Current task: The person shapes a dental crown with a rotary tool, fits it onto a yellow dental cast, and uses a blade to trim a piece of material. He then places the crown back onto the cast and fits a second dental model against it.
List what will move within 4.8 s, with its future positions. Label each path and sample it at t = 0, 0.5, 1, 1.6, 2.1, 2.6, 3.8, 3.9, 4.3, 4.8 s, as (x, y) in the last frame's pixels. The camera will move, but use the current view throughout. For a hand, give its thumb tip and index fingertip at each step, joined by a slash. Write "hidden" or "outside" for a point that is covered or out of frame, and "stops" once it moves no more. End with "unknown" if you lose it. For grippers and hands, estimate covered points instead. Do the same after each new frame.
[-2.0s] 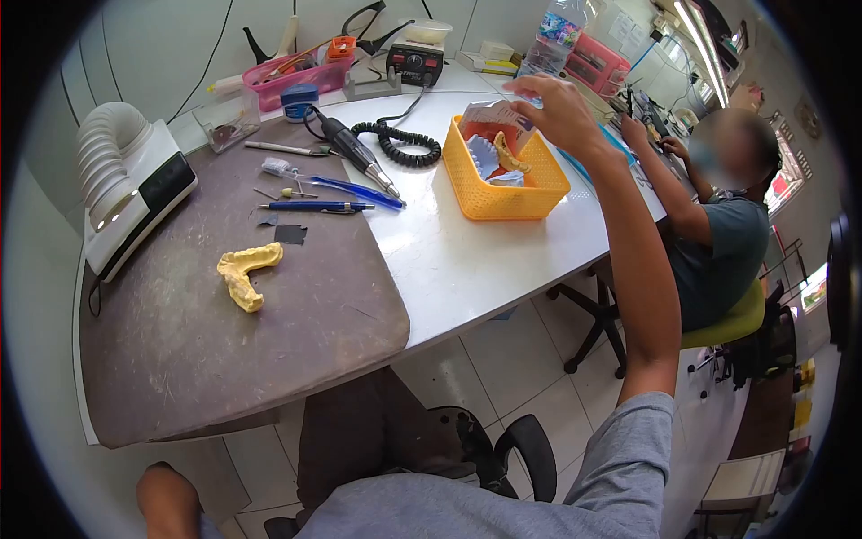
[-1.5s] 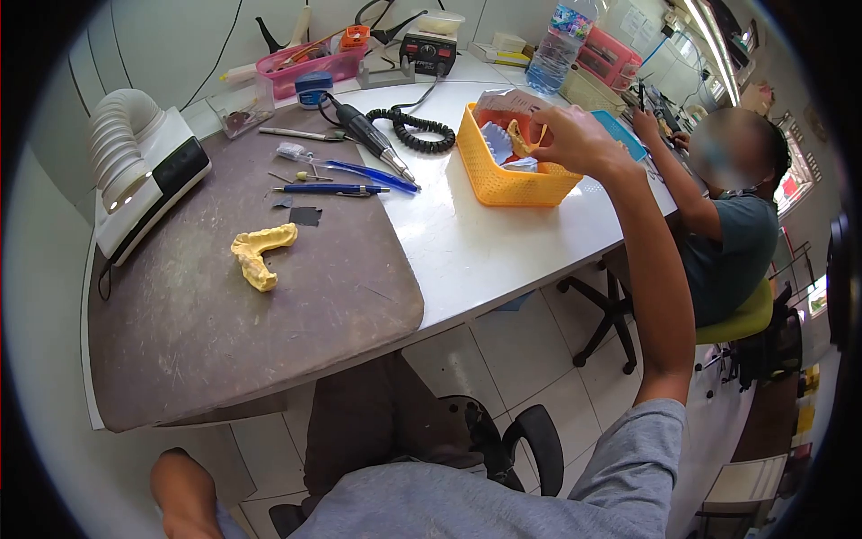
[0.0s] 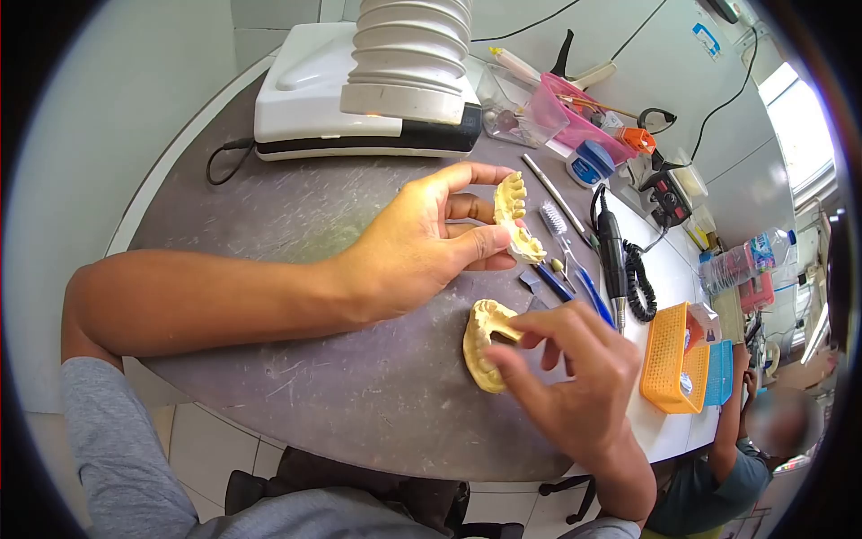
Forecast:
yellow partial dental cast: (513, 217) (502, 218) (507, 229) (513, 242) (522, 259) (524, 257) stops
small tooth-colored dental crown bridge: (494, 362) (504, 367) (514, 371) (580, 276) (566, 273) (558, 276) (546, 277) stops
right hand: (493, 344)/(524, 328) (501, 375)/(517, 352) (494, 370)/(509, 350) (581, 271)/(576, 264) (571, 268)/(561, 265) (566, 271)/(555, 268) (545, 287)/(542, 267) (540, 290)/(542, 269) (538, 293)/(540, 269) (543, 287)/(557, 270)

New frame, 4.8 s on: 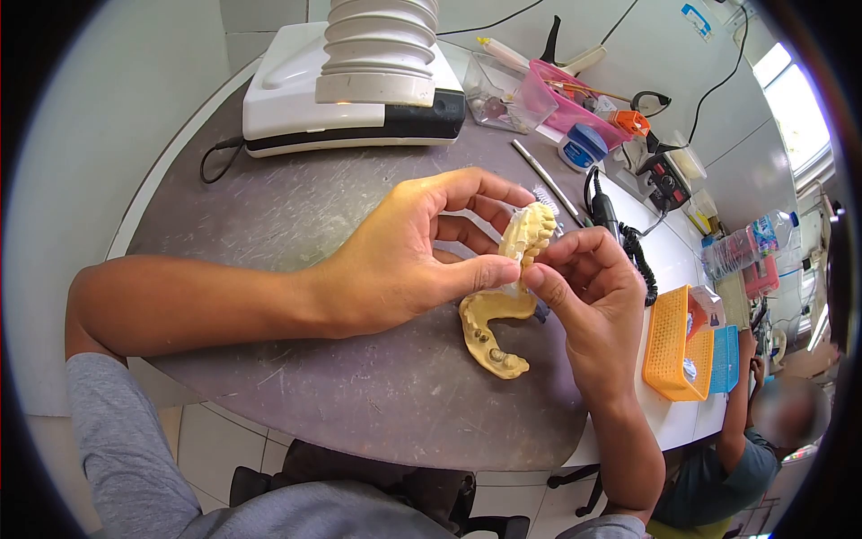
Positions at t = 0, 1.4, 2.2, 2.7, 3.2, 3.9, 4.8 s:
yellow partial dental cast: (524, 240) (526, 252) (520, 249) (534, 267) (531, 273) stops
small tooth-colored dental crown bridge: (531, 257) (534, 266) (523, 257) (525, 265) (523, 271) stops
left hand: (519, 280)/(525, 207) (519, 285)/(534, 216) (507, 244)/(515, 219) (526, 260)/(545, 247) (523, 269)/(542, 258) (519, 266)/(537, 272) (517, 263)/(537, 269)
right hand: (530, 267)/(545, 251) (541, 259)/(532, 263) (486, 308)/(558, 192) (475, 320)/(558, 199) unknown

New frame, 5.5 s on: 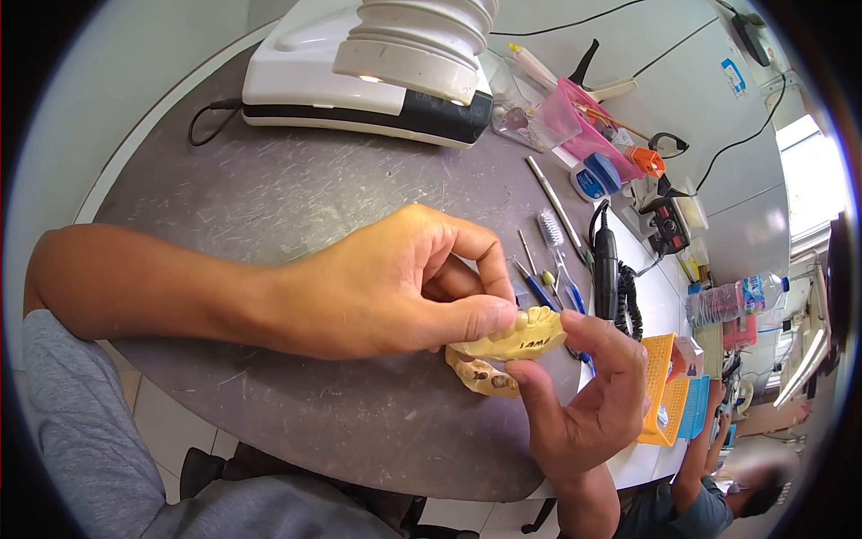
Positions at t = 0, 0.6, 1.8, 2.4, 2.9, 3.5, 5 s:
yellow partial dental cast: (517, 337) (519, 337) (521, 336) (514, 340) (521, 305) (524, 294) (516, 302)
small tooth-colored dental crown bridge: (517, 321) (517, 320) (521, 319) (514, 310) (509, 304) (522, 309) (521, 317)
left hand: (506, 336)/(500, 328) (508, 339)/(502, 327) (510, 341)/(504, 328) (514, 338)/(502, 329) (509, 290)/(523, 290) (509, 325)/(537, 256) (517, 336)/(522, 269)
right hand: (496, 364)/(569, 318) (492, 363)/(565, 324) (492, 363)/(570, 320) (489, 363)/(557, 323) (531, 322)/(578, 284) (565, 310)/(587, 291) (528, 315)/(521, 320)

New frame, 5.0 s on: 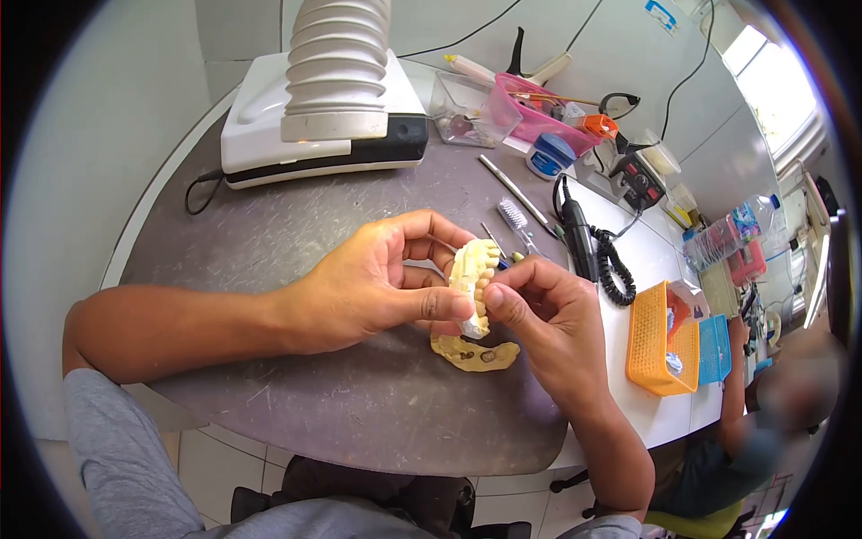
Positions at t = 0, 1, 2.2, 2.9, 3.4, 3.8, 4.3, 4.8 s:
yellow partial dental cast: (471, 280) (467, 263) (480, 256) (472, 262) (477, 255) (503, 274) (503, 274) hidden
yellow full-arch dental cast: (465, 352) (465, 352) (465, 352) (457, 339) (458, 339) (462, 296) (465, 260) (469, 266)
small tooth-colored dental crown bridge: (482, 292) (524, 261) hidden hidden hidden hidden (533, 240) (500, 271)
left hand: (472, 306)/(476, 253) (468, 287)/(461, 220) (447, 378)/(473, 291) (442, 363)/(469, 296) (445, 369)/(480, 286) (452, 346)/(487, 256) (461, 275)/(467, 215) (465, 278)/(468, 223)
right hand: (485, 289)/(486, 296) (523, 256)/(508, 266) (508, 277)/(507, 251) (499, 276)/(502, 257) (495, 273)/(497, 258) (504, 269)/(507, 257) (531, 249)/(528, 243) (495, 285)/(491, 270)

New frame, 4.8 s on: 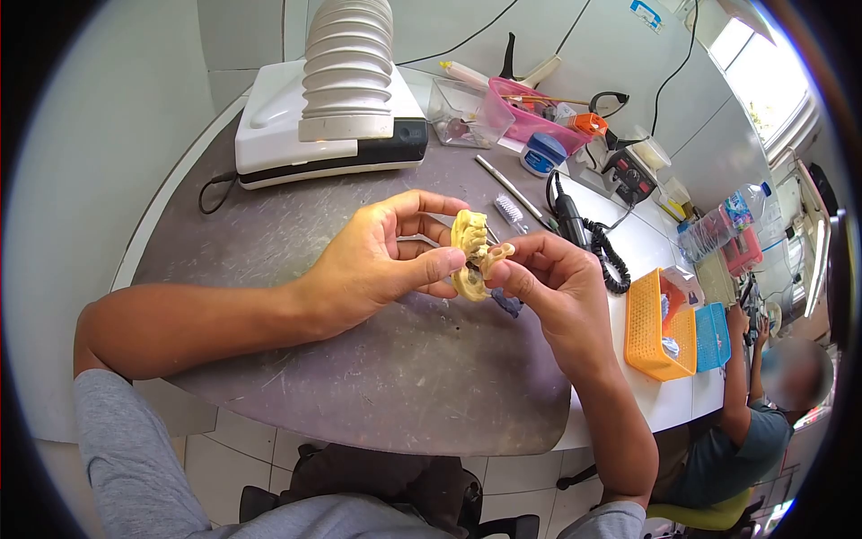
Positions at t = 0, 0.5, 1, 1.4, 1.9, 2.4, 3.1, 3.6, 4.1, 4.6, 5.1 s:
small tooth-colored dental crown bridge: (497, 256) (489, 260) (486, 265) (482, 268) (482, 270) (482, 271) (480, 272) stops
left hand: (466, 260)/(467, 214) (466, 261)/(470, 217) (466, 265)/(470, 220) (469, 268)/(472, 221) (468, 268)/(472, 222) (468, 271)/(472, 222) (469, 272)/(473, 223) (464, 261)/(469, 221) (466, 260)/(468, 222) (468, 268)/(473, 223) (472, 277)/(473, 229)
right hand: (493, 268)/(489, 256) (486, 272)/(482, 260) (479, 276)/(479, 262) (477, 280)/(477, 267) (482, 277)/(482, 268) (482, 278)/(482, 268) (478, 282)/(480, 270) (489, 275)/(485, 270) (482, 283)/(478, 279) (478, 280)/(481, 268) (480, 281)/(483, 276)

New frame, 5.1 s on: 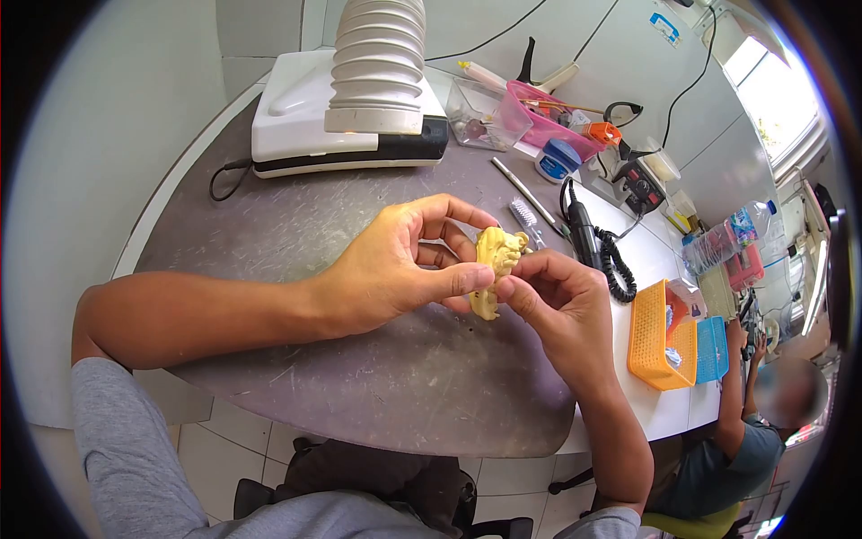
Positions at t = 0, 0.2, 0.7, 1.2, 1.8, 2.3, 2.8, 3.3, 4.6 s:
yellow full-arch dental cast: (494, 267) (494, 266) (491, 261) (423, 283) (423, 297) (417, 290) (420, 292) (424, 302) (431, 305)
small tooth-colored dental crown bridge: (495, 280) (495, 279) (495, 276) (437, 304) (435, 306) (430, 300) (434, 301) (437, 310) (441, 314)
small dark piece of articulating paper: hidden hidden hidden hidden hidden hidden (518, 298) (524, 301) (492, 306)
left hand: (493, 280)/(493, 232) (490, 279)/(495, 232) (487, 270)/(494, 222) (396, 316)/(423, 252) (423, 317)/(430, 298) (425, 313)/(438, 286) (420, 318)/(439, 287) (424, 325)/(437, 302) (433, 320)/(442, 305)
right hand: (498, 283)/(499, 279) (497, 283)/(498, 279) (500, 280)/(500, 273) (459, 331)/(470, 305) (451, 330)/(462, 303) (449, 332)/(462, 301) (534, 300)/(537, 284) (529, 313)/(533, 291) (505, 301)/(486, 279)

